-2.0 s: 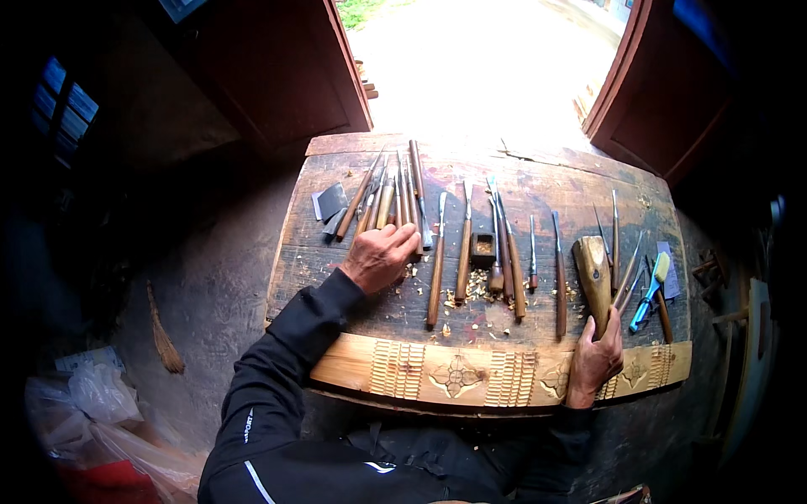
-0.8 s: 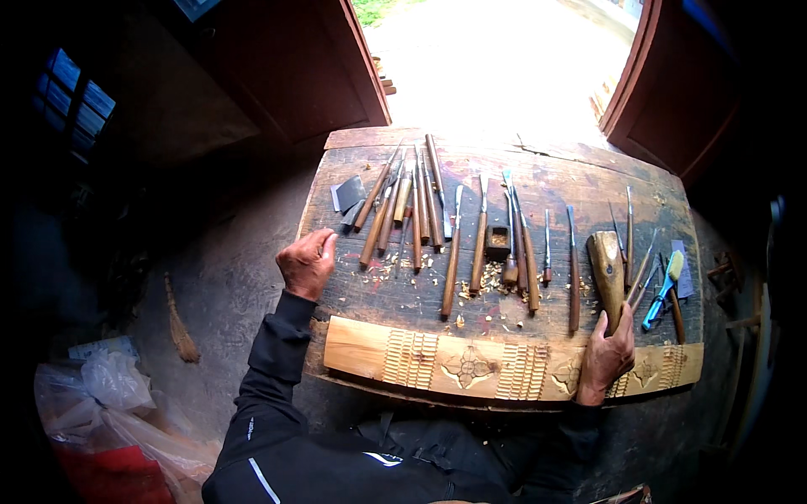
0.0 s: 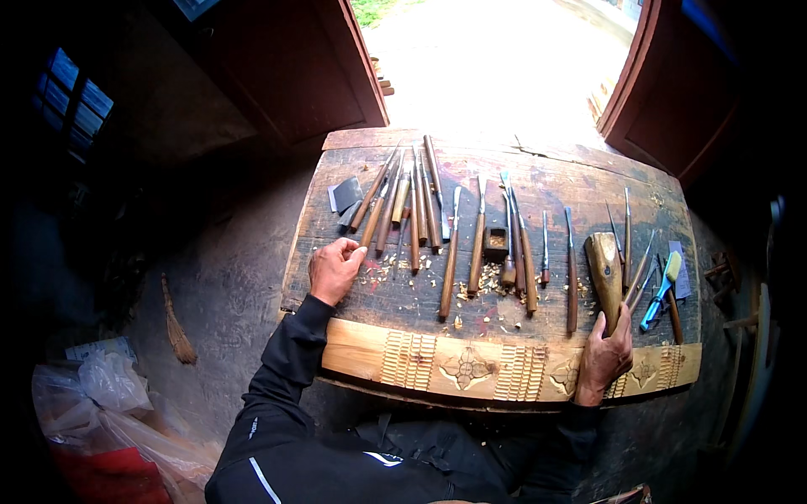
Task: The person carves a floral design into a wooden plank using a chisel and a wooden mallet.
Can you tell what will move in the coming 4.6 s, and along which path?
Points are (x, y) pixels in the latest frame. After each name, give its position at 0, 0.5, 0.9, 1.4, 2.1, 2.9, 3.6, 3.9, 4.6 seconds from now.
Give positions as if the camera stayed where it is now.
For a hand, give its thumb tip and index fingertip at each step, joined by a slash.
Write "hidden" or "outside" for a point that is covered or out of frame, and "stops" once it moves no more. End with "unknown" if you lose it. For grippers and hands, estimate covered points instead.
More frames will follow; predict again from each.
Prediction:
left hand: (362, 248)/(358, 250) (380, 245)/(371, 243) (424, 261)/(412, 254) (426, 262)/(411, 249) (429, 257)/(422, 244) (462, 296)/(454, 292) (517, 331)/(531, 317) (519, 340)/(525, 327) (448, 325)/(436, 323)
right hand: (606, 318)/(625, 303) (607, 317)/(627, 303) (606, 317)/(626, 302) (604, 318)/(625, 303) (605, 318)/(625, 303) (601, 319)/(623, 304) (597, 318)/(621, 302) (596, 315)/(618, 300) (613, 289)/(623, 298)

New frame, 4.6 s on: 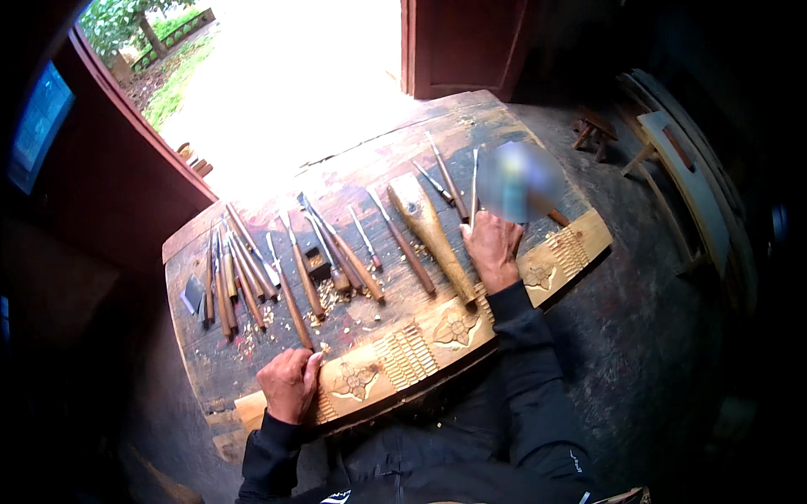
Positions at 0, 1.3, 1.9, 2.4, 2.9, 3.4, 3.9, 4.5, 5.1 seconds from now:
wooden mallet: (429, 233) (429, 233) (431, 232) (584, 317) (604, 393) (584, 398) (601, 399) (571, 375) (565, 383)
narrow chisel with brown wooden handle: (474, 202) (445, 418) (452, 386) (452, 384) (452, 378) (450, 375) stops
left hand: (319, 350)/(310, 354) (462, 430)/(475, 414) (470, 400)/(477, 379) (466, 396)/(474, 377) (472, 391)/(473, 373) (469, 389)/(472, 368) stops
right hand: (466, 221)/(483, 222) (485, 292)/(498, 268) (460, 257)/(475, 241) (598, 322)/(595, 309) (633, 376)/(644, 354) (605, 400)/(629, 369) (637, 404)/(634, 370) (574, 381)/(594, 355) (568, 379)/(593, 357)

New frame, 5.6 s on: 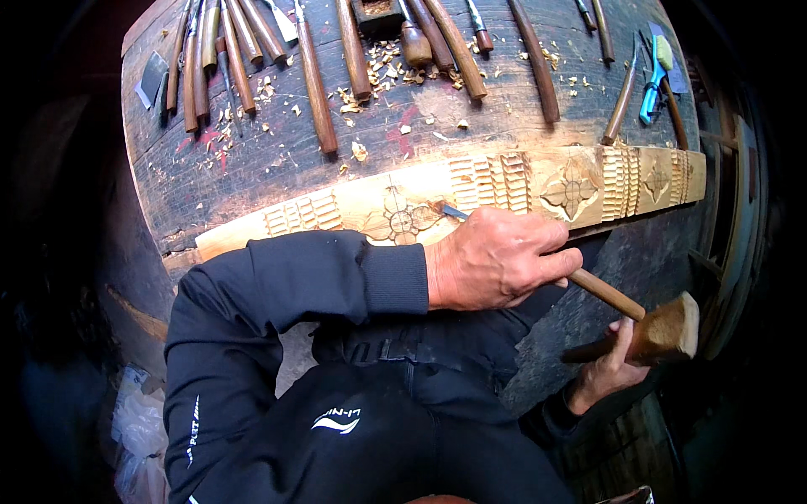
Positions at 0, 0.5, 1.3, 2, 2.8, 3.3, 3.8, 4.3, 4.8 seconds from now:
wooden mallet: (644, 338) (631, 331) (638, 348) (640, 342) (639, 345) (634, 334) (630, 325) (639, 335) (646, 336)
narrow chisel with brown wooden handle: (549, 257) (543, 254) (552, 272) (549, 269) (546, 264) (543, 260) (540, 255) (548, 279) (554, 266)
left hand: (559, 285)/(572, 260) (557, 281)/(570, 258) (561, 300)/(577, 275) (561, 295)/(577, 271) (558, 292)/(564, 270) (558, 286)/(567, 267) (554, 280)/(565, 259) (552, 300)/(579, 279) (563, 297)/(584, 268)
right hand: (630, 321)/(645, 314) (616, 316)/(639, 306) (630, 331)/(664, 323) (622, 329)/(649, 321) (628, 328)/(642, 318) (620, 318)/(645, 313) (614, 312)/(626, 308) (624, 319)/(636, 313) (630, 322)/(650, 313)

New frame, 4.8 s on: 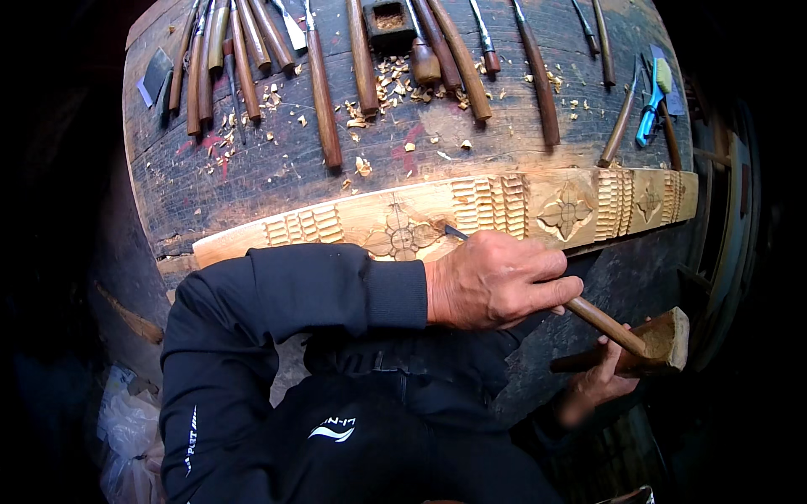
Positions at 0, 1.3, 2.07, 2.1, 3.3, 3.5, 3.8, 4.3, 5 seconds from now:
wooden mallet: (634, 350) (662, 356) (637, 343) (635, 338) (644, 337) (649, 343) (671, 350) (654, 346) (639, 335)
narrow chisel with brown wooden handle: (549, 285) (556, 275) (545, 274) (544, 273) (557, 281) (560, 275) (564, 280) (554, 273) (541, 270)
left hand: (555, 315)/(577, 287) (561, 295)/(586, 268) (553, 295)/(574, 272) (553, 295)/(574, 271) (554, 299)/(590, 273) (556, 292)/(594, 266) (558, 289)/(593, 270) (552, 287)/(583, 267) (546, 291)/(571, 268)
right hand: (618, 337)/(638, 328) (636, 335)/(661, 325) (621, 326)/(637, 321) (619, 325)/(635, 320) (621, 327)/(643, 321) (631, 329)/(661, 322) (642, 324)/(669, 319) (641, 326)/(662, 314) (617, 324)/(636, 315)

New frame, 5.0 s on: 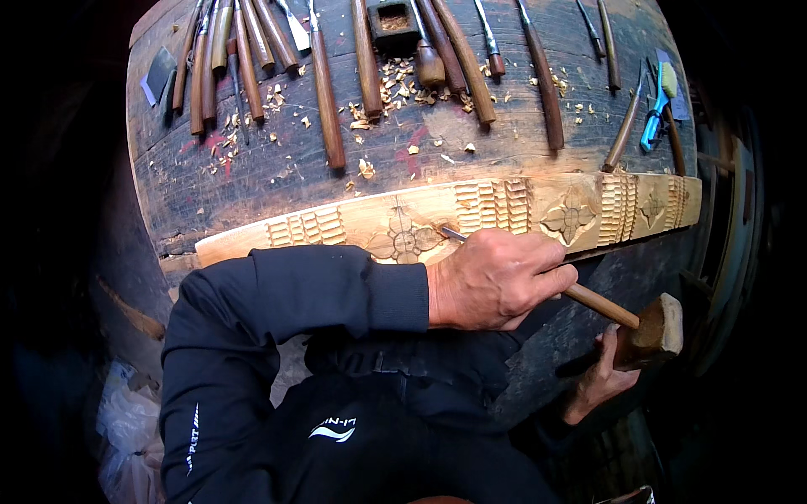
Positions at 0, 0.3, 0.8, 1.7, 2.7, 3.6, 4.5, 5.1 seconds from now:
wooden mallet: (639, 340) (637, 352) (634, 351) (629, 370) (605, 380) (596, 380) (616, 398) (588, 371)
narrow chisel with brown wooden handle: (543, 275) (526, 307) (542, 289) (541, 302) (524, 299) (522, 297) (531, 303) (522, 296)
left hand: (548, 296)/(573, 273) (535, 317)/(564, 304) (555, 322)/(566, 295) (550, 334)/(565, 306) (543, 338)/(543, 310) (540, 330)/(533, 307) (546, 343)/(550, 311) (543, 336)/(541, 309)
right hand: (618, 329)/(637, 320) (628, 337)/(645, 330) (627, 335)/(656, 326) (615, 359)/(643, 348) (589, 367)/(615, 363) (569, 366)/(588, 363) (599, 378)/(623, 376) (561, 360)/(580, 356)

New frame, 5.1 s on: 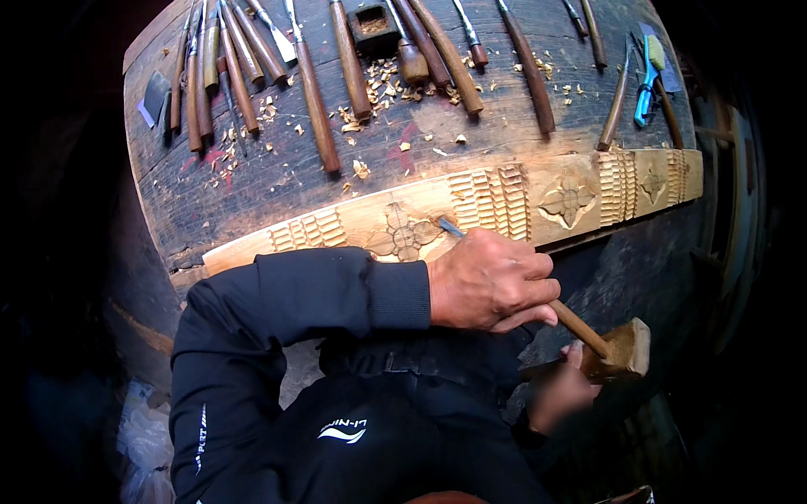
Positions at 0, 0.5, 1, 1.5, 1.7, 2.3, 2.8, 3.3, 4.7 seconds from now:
wooden mallet: (603, 357) (596, 353) (610, 361) (610, 364) (613, 375) (611, 363) (618, 365) (608, 362) (620, 373)
right hand: (575, 347)/(594, 342) (576, 340)/(602, 337) (591, 349)/(613, 340) (588, 351)/(619, 345) (585, 355)/(608, 350) (592, 351)/(620, 342) (593, 350)/(613, 346) (595, 351)/(614, 338) (600, 361)/(635, 356)

